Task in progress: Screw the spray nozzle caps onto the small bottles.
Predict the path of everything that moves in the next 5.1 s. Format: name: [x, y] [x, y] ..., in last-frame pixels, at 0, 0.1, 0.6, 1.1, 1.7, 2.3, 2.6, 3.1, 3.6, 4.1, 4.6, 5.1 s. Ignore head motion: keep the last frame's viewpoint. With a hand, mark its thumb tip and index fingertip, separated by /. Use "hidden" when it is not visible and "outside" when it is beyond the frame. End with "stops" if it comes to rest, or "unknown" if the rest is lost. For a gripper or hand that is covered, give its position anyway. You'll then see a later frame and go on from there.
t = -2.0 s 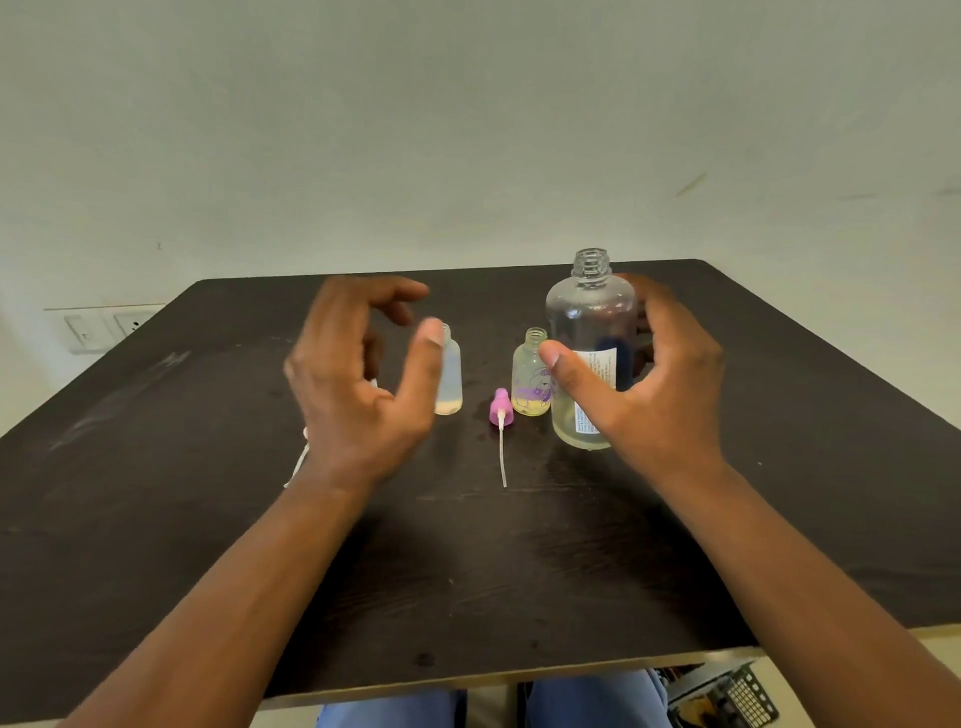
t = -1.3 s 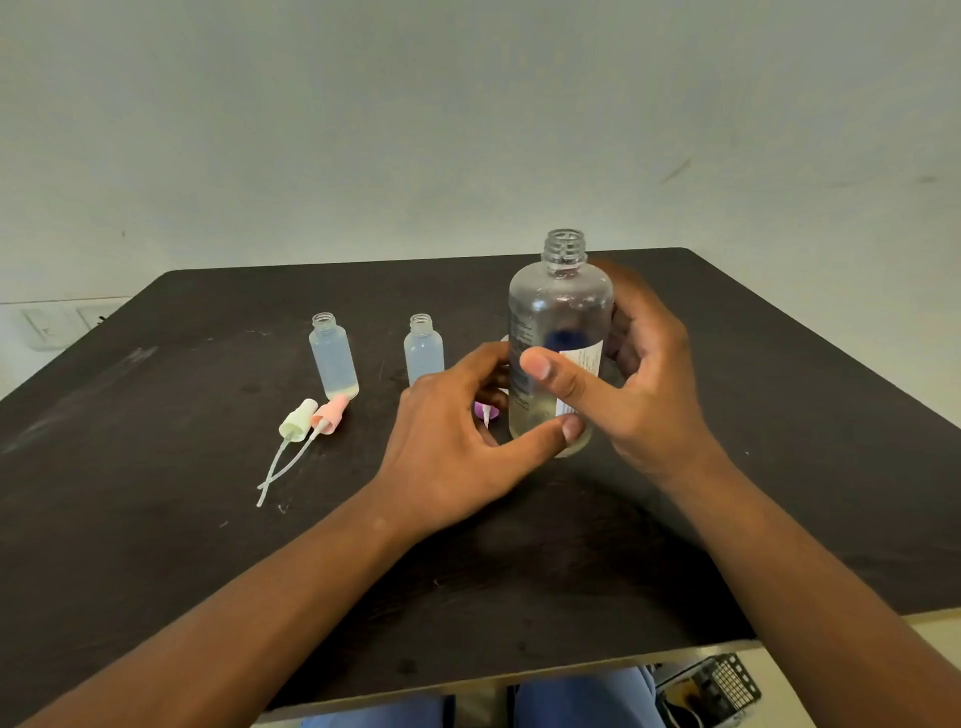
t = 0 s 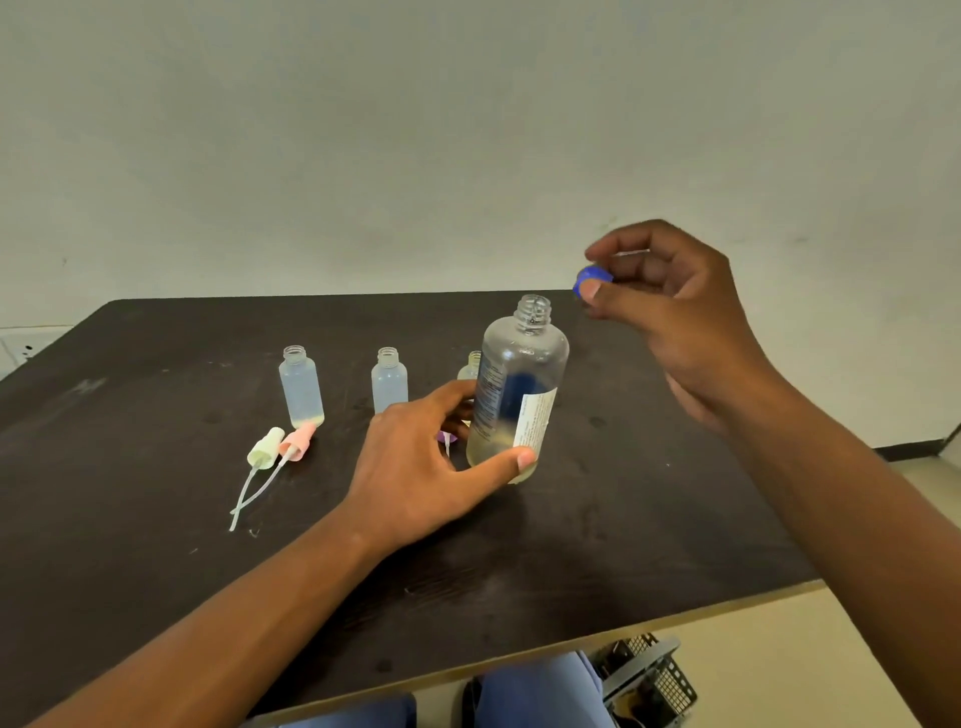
large clear labeled bottle: [518, 390] [518, 390] [513, 393] [514, 397] [525, 401] [519, 401] [520, 401] [522, 401] [521, 404] [519, 389] [540, 387] [582, 318]
blue bottle cap: [592, 279] [586, 262] [527, 296] [534, 298] [536, 302] [530, 303] [533, 303] [535, 306] [537, 307] [532, 288] [560, 291] [591, 252]
left hand: [531, 448]/[494, 381] [530, 448]/[496, 383] [530, 444]/[493, 380] [525, 445]/[489, 383] [523, 449]/[483, 388] [521, 447]/[480, 388] [523, 447]/[482, 389] [525, 450]/[483, 390] [524, 453]/[486, 393] [524, 442]/[494, 382] [525, 451]/[500, 381] [565, 489]/[559, 426]
right hand: [584, 288]/[593, 257] [587, 268]/[583, 235] [530, 300]/[539, 280] [516, 300]/[536, 293] [515, 303]/[530, 299] [517, 302]/[529, 293] [513, 298]/[529, 301] [527, 307]/[533, 302] [530, 311]/[534, 304] [520, 343]/[554, 268] [537, 400]/[552, 353] [558, 328]/[598, 295]

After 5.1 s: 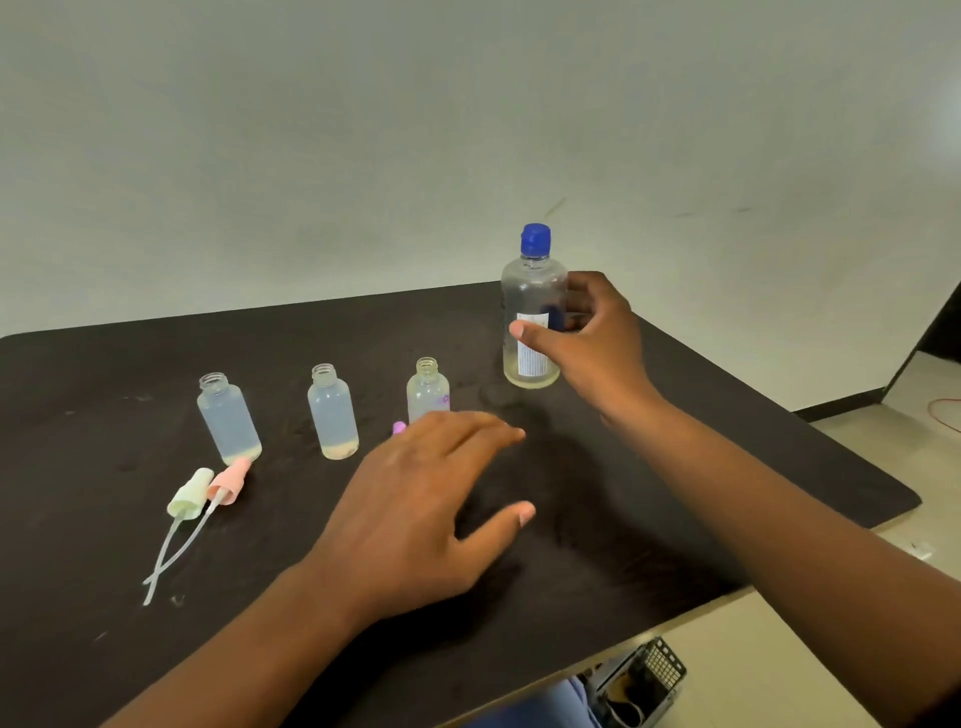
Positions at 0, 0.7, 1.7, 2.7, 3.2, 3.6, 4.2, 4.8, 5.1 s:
large clear labeled bottle: [533, 315] [517, 282] stops
blue bottle cap: [536, 240] [523, 225] stops
purple spray nozzle cap: [399, 429] [399, 429] [399, 429] [403, 417] [391, 335] [335, 304] [367, 321] [407, 357] [410, 366]
small bottle with purple floral print: [428, 392] [428, 392] [428, 392] [439, 386] [429, 404] [423, 422] stops
left hand: [532, 505]/[521, 433] [576, 460]/[551, 421] [436, 408]/[420, 400] [427, 403]/[411, 376] [384, 340]/[390, 307] [329, 311]/[323, 285] [361, 330]/[361, 303] [405, 363]/[406, 345] [410, 368]/[406, 339]
right hand: [512, 324]/[551, 285] [501, 276]/[538, 262] [468, 397]/[426, 365] [429, 408]/[427, 375] [424, 424]/[416, 391] [417, 438]/[407, 406] [419, 443]/[406, 408] [413, 433]/[415, 405] [410, 438]/[404, 405]

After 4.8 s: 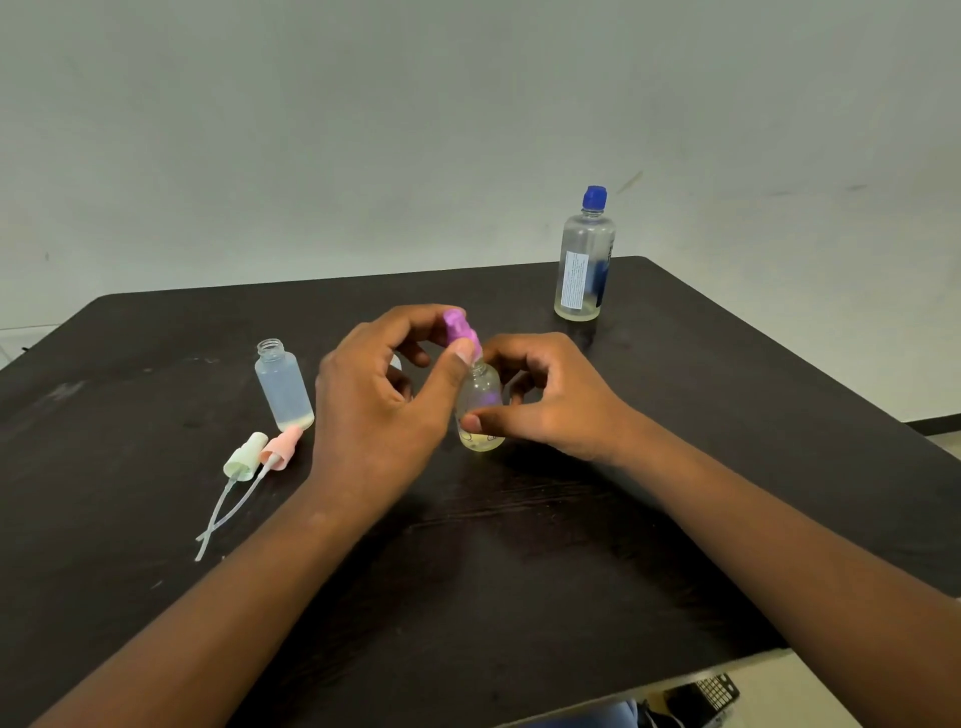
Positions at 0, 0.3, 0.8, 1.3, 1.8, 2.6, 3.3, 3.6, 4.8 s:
purple spray nozzle cap: [461, 333] [464, 344] [462, 346] [461, 347] [462, 343] [466, 343] [467, 350] [467, 352] [476, 329]
small bottle with purple floral print: [479, 402] [477, 407] [476, 410] [478, 412] [479, 405] [483, 403] [478, 408] [478, 409] [486, 384]
left hand: [459, 340]/[461, 321] [463, 345]/[462, 314] [456, 346]/[455, 304] [478, 352]/[471, 306] [465, 351]/[458, 300] [476, 358]/[463, 311] [497, 360]/[464, 356] [490, 361]/[469, 357] [479, 353]/[466, 310]
right hand: [463, 416]/[467, 386] [459, 420]/[455, 385] [456, 423]/[454, 388] [458, 413]/[454, 386] [459, 417]/[456, 385] [465, 403]/[460, 376] [461, 417]/[449, 371] [460, 418]/[447, 370] [467, 392]/[466, 350]

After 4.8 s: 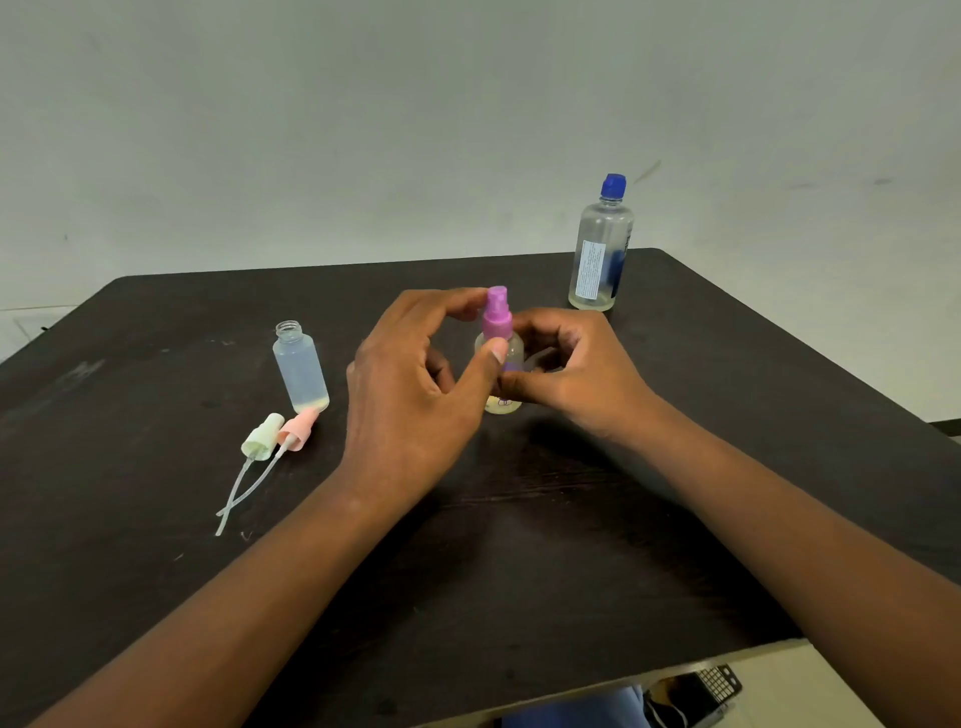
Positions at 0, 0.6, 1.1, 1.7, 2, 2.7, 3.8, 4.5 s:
purple spray nozzle cap: [497, 312] [524, 310] stops
small bottle with purple floral print: [505, 368] [525, 360] stops
peach pink spray nozzle cap: [297, 429] [297, 429] [297, 429] [297, 429] [297, 429] hidden [303, 329] [221, 279]
small frosted bottle: hidden [375, 360] [375, 360] [375, 360] [375, 360] [378, 371] [383, 377] [361, 400]
left hand: [497, 337]/[485, 294] [497, 361]/[506, 330] [481, 338]/[493, 308] [307, 391]/[282, 420] [268, 391]/[258, 416] [306, 391]/[292, 414] [308, 318]/[312, 329] [206, 286]/[231, 280]
right hand: [483, 377]/[483, 336] [499, 366]/[516, 335] [497, 354]/[531, 299] [401, 324]/[434, 289] [368, 357]/[411, 297] [372, 377]/[408, 346] [372, 374]/[407, 363] [365, 407]/[387, 380]

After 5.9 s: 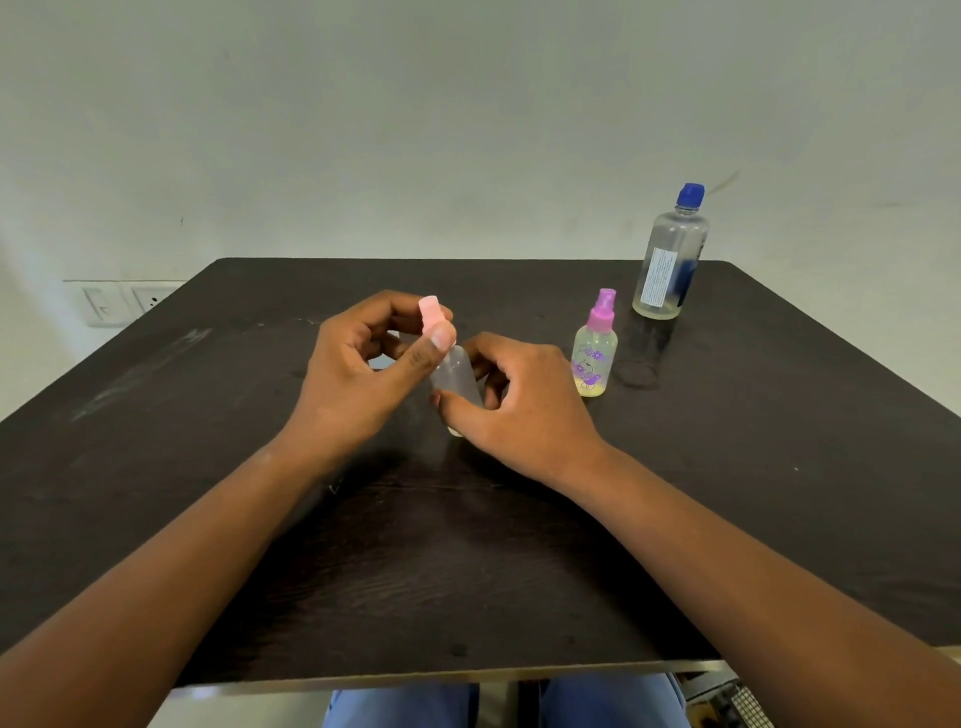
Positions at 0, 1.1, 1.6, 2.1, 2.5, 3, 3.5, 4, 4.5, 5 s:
peach pink spray nozzle cap: [435, 321] [439, 325] [440, 326] [443, 329] [439, 331] [439, 336] [440, 329] [479, 303] stops
small frosted bottle: [455, 383] [453, 386] [452, 386] [453, 384] [452, 391] [450, 398] [446, 384] [475, 355] [477, 362] [476, 366]
white spray nozzle cap: [349, 408] [349, 408] [349, 408] [349, 408] [349, 408] [349, 408] [349, 408] [349, 408] [359, 418] [392, 395]
left hand: [440, 319]/[446, 312] [443, 329]/[428, 325] [440, 330]/[438, 327] [419, 328]/[450, 319] [446, 341]/[444, 335] [437, 337]/[461, 338] [408, 306]/[426, 311] [341, 355]/[332, 377] [376, 393]/[346, 401] [417, 368]/[394, 396]
right hand: [433, 385]/[456, 377] [432, 389]/[455, 385] [429, 391]/[457, 389] [430, 389]/[458, 386] [427, 397]/[458, 390] [432, 409]/[450, 402] [430, 395]/[447, 373] [457, 352]/[481, 345] [460, 356]/[488, 344] [472, 326]/[506, 299]

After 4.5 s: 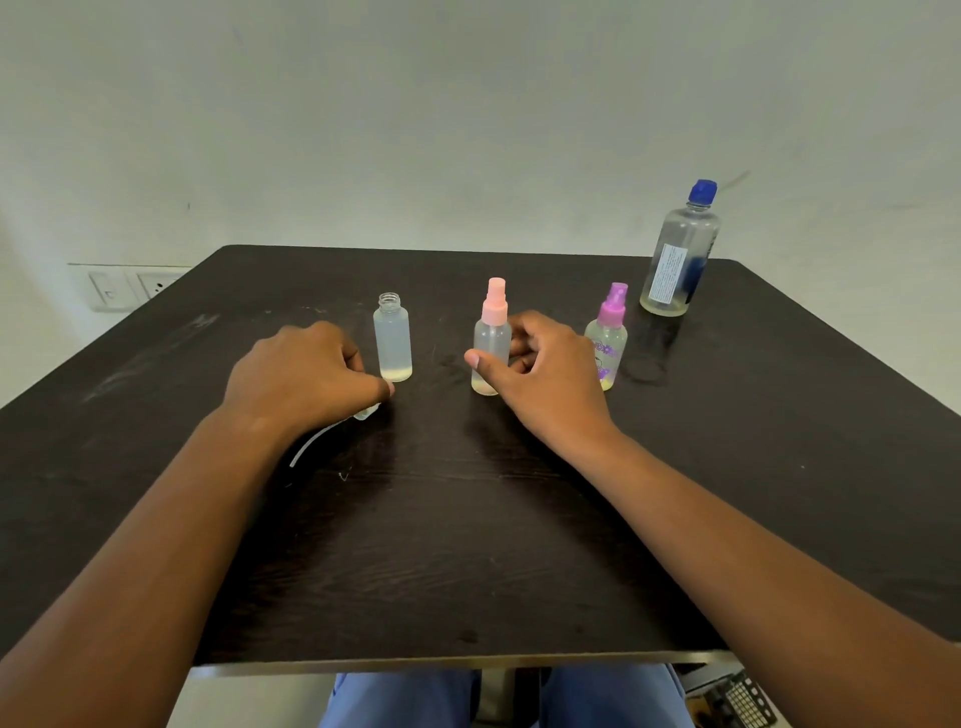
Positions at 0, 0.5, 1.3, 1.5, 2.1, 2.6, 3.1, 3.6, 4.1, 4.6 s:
white spray nozzle cap: [368, 407] [403, 384] [461, 336] [464, 333] [508, 298] [535, 275] [557, 256] [502, 294] [484, 314] [477, 324]
small frosted bottle: [392, 338] [392, 338] [392, 338] [392, 338] [393, 336] [415, 339] [439, 357] [459, 366] [465, 374] [472, 381]
left hand: [384, 382]/[354, 390] [427, 358]/[405, 386] [452, 325]/[441, 321] [427, 282]/[422, 319] [420, 330]/[386, 311] [436, 334]/[412, 323] [463, 359]/[439, 332] [480, 373]/[463, 338] [489, 380]/[475, 344] [489, 384]/[483, 346]
right hand: [470, 347]/[497, 336] [484, 317]/[518, 291] [458, 354]/[460, 315] [468, 345]/[471, 309] [504, 304]/[536, 275] [530, 276]/[567, 260] [557, 257]/[600, 246] [500, 299]/[533, 275] [485, 319]/[504, 285] [481, 328]/[493, 294]

